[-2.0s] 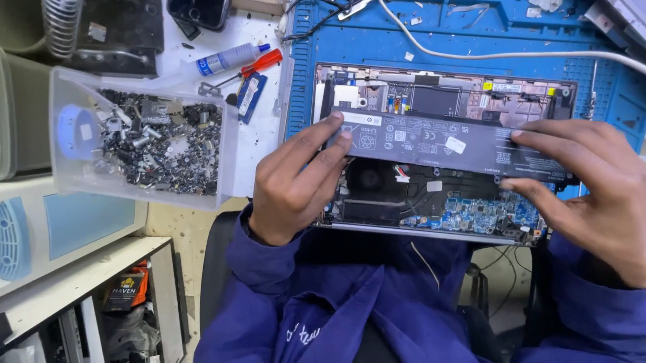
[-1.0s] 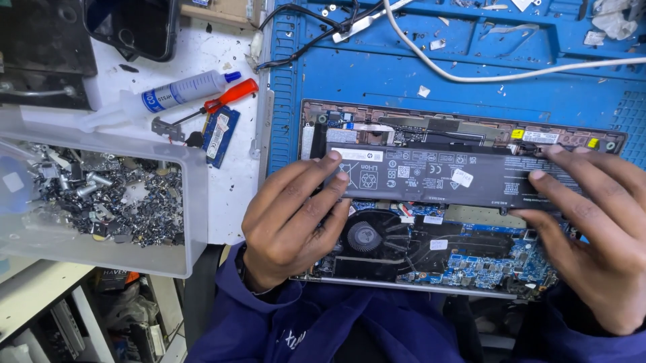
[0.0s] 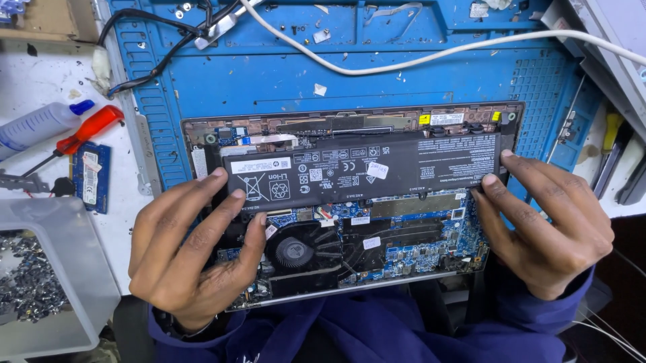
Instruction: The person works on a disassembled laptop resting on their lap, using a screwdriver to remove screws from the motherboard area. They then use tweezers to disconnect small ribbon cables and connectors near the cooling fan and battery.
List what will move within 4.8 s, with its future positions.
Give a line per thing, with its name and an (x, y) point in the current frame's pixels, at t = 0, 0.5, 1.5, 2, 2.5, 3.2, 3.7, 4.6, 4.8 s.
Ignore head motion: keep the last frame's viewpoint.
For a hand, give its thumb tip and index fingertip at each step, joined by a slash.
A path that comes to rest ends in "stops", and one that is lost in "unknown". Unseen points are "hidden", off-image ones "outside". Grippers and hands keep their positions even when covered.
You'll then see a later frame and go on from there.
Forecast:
black laptop battery: (361, 171) (359, 168) (355, 183) (375, 170) (364, 165) (368, 137) (370, 130) (371, 136) (371, 136)
left hand: (264, 221)/(240, 197) (259, 213)/(240, 195) (256, 219)/(244, 211) (258, 214)/(251, 204) (254, 199)/(251, 191) (411, 261)/(378, 173) (413, 243)/(362, 164) (403, 228)/(361, 155) (400, 231)/(363, 160)

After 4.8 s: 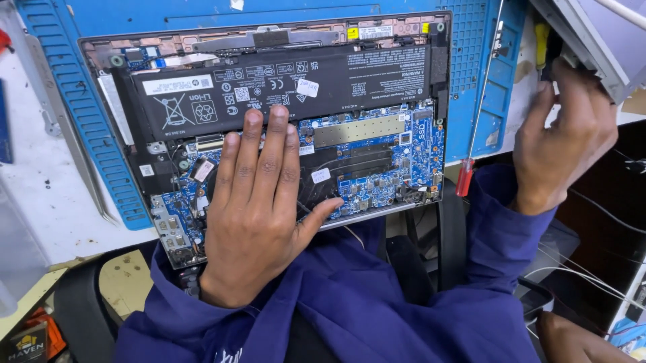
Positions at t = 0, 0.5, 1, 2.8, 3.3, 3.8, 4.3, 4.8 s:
double-ended metal spudger: hidden hidden hidden hidden (454, 298) (526, 263) (518, 247) (514, 246)
left hand: (345, 198)/(294, 128) (351, 207)/(297, 144) (334, 209)/(298, 171) outside (422, 331)/(419, 310) (463, 340)/(435, 250) (424, 264)/(419, 221) (415, 251)/(416, 221)

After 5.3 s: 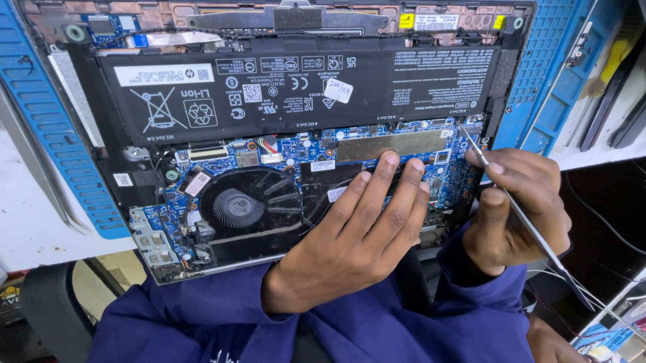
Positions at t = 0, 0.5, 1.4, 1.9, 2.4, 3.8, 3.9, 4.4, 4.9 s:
double-ended metal spudger: (522, 214) (517, 212) (521, 212) (513, 209) (555, 232) outside (615, 136) (529, 139) (529, 139)
left hand: (426, 223)/(426, 183) (418, 213)/(425, 183) (421, 222)/(423, 179) (412, 213)/(420, 179) (424, 239)/(421, 195) (383, 283)/(392, 281) (379, 279)/(402, 278) (389, 224)/(409, 137) (367, 187)/(380, 131)
right hand: (494, 190)/(492, 173) (490, 190)/(487, 170) (497, 187)/(494, 161) (487, 183)/(487, 160) (530, 211)/(517, 184) (595, 154)/(586, 151) (588, 102)/(595, 93) (556, 64)/(552, 48) (487, 117)/(453, 92)

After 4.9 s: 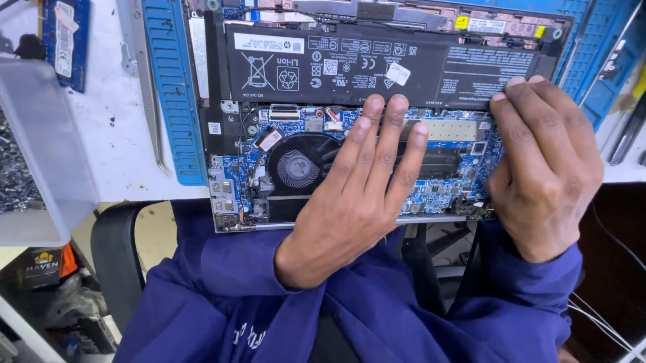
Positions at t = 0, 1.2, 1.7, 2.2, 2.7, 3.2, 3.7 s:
long screwdriver with translucent red handle: (596, 81) (629, 269) (542, 263) (531, 243) (516, 253) (519, 260) (520, 257)
left hand: (406, 174)/(424, 123) (441, 265)/(450, 161) (423, 280)/(433, 271) (417, 257)/(422, 249) (412, 256)/(414, 254) (408, 259)/(413, 252) (416, 264)/(421, 253)
right hand: (526, 119)/(494, 97) outside (625, 307)/(602, 283) (605, 282)/(594, 259) (606, 296)/(571, 279) (608, 305)/(568, 281) (618, 307)/(593, 299)

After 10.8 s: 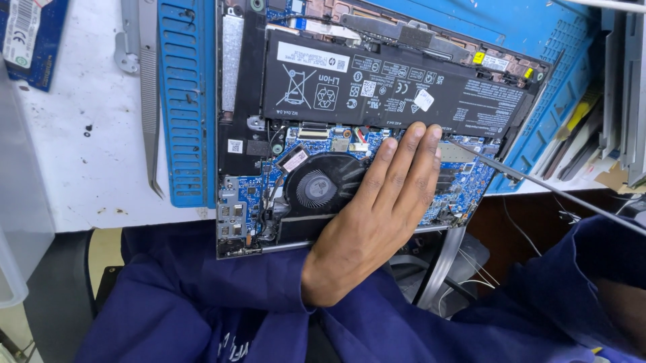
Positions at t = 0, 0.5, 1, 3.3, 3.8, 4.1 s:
long screwdriver with translucent red handle: hidden hidden (561, 207) (542, 177) hidden hidden
left hand: (434, 196)/(444, 146) (435, 194)/(442, 144) (434, 194)/(443, 144) (422, 193)/(446, 149) outside outside

